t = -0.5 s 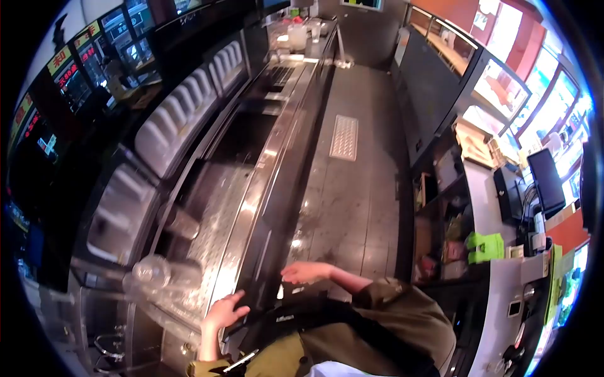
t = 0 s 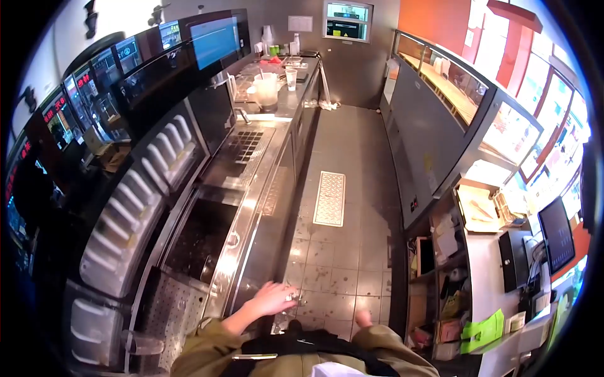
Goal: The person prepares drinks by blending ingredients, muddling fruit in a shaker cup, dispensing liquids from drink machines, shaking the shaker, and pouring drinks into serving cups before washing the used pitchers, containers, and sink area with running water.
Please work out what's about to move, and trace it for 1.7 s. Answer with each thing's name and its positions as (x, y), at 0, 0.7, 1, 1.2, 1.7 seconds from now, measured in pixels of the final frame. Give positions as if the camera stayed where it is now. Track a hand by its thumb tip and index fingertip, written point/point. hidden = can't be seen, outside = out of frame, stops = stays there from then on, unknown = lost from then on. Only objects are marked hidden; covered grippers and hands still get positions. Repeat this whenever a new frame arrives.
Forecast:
left hand: (292, 305)/(294, 289) (322, 138)/(319, 133) (308, 103)/(303, 102) (310, 94)/(306, 93) (313, 82)/(310, 84)
right hand: (351, 318)/(355, 319) (345, 165)/(345, 166) (318, 117)/(319, 117) (312, 99)/(312, 97) (294, 84)/(294, 78)

